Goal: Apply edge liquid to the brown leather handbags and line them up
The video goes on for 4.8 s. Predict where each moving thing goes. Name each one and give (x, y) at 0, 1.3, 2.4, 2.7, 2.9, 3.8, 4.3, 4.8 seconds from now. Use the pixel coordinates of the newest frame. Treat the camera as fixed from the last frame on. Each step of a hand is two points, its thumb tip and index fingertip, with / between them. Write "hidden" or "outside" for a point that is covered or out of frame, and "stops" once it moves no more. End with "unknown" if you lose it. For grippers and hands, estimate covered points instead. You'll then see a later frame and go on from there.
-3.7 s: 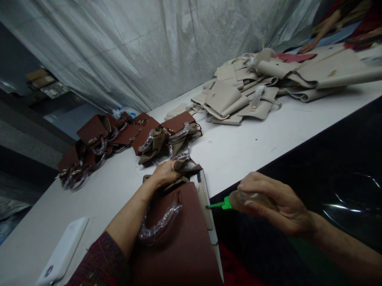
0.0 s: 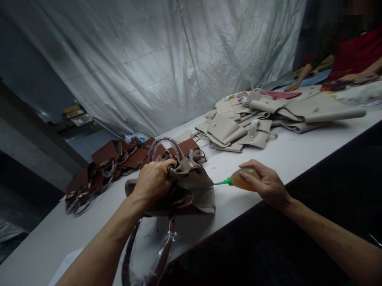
squeeze bottle with green nozzle: (242, 180) (232, 177) (236, 192) (237, 196) (237, 195) (238, 199) (240, 202) (241, 204)
brown leather handbag: (179, 192) (180, 186) (181, 204) (181, 218) (182, 222) (182, 226) (182, 227) (183, 232)
left hand: (168, 176)/(175, 175) (175, 164)/(182, 162) (170, 192)/(178, 191) (170, 213)/(176, 211) (171, 224)/(179, 219) (170, 230)/(180, 222) (175, 233)/(184, 223) (178, 238)/(186, 228)
right hand: (240, 173)/(240, 170) (226, 169)/(225, 169) (231, 182)/(229, 181) (232, 185)/(231, 184) (233, 186)/(231, 184) (236, 196)/(233, 191) (237, 194)/(234, 191) (238, 193)/(236, 192)

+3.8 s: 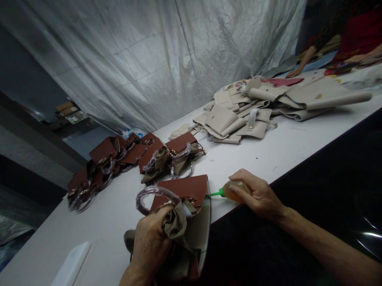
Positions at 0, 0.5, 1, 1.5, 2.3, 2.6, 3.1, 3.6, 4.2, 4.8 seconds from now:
squeeze bottle with green nozzle: (236, 191) (238, 194) (239, 196) (243, 203) (249, 225) (250, 233) (254, 251) (255, 245) (263, 279) (284, 237)
brown leather handbag: (180, 219) (180, 220) (182, 225) (182, 225) (183, 227) (184, 228) (183, 230) (183, 229) (184, 226) (174, 230)
left hand: (169, 224)/(178, 215) (173, 226)/(182, 217) (176, 231)/(184, 221) (178, 232)/(185, 223) (177, 234)/(182, 220) (179, 234)/(182, 221) (180, 235)/(183, 221) (181, 234)/(183, 221) (180, 235)/(182, 220) (155, 231)/(158, 217)
right hand: (234, 188)/(231, 183) (235, 186)/(232, 183) (236, 185)/(234, 184) (240, 193)/(236, 190) (245, 213)/(240, 209) (248, 221)/(243, 216) (255, 242)/(247, 237) (258, 243)/(249, 235) (266, 265)/(253, 258) (279, 219)/(270, 212)

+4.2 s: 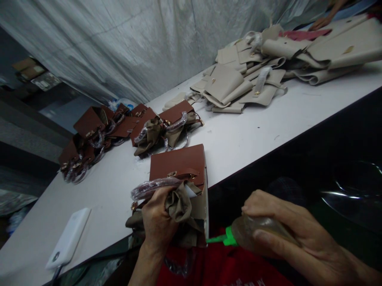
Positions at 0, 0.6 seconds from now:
squeeze bottle with green nozzle: (255, 235) (277, 198)
brown leather handbag: (177, 193) (167, 196)
left hand: (173, 201)/(175, 188) (146, 199)/(149, 186)
right hand: (259, 223)/(247, 218) (276, 182)/(265, 177)

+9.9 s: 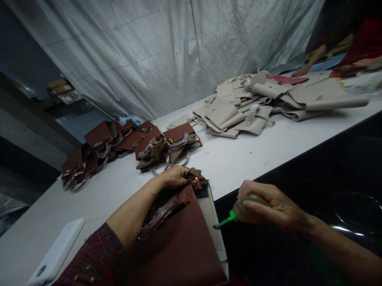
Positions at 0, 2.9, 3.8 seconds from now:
squeeze bottle with green nozzle: (248, 211) (250, 186) (253, 199)
brown leather handbag: hidden (185, 192) (185, 207)
right hand: (244, 198)/(242, 202) (247, 174)/(250, 182) (252, 186)/(253, 192)

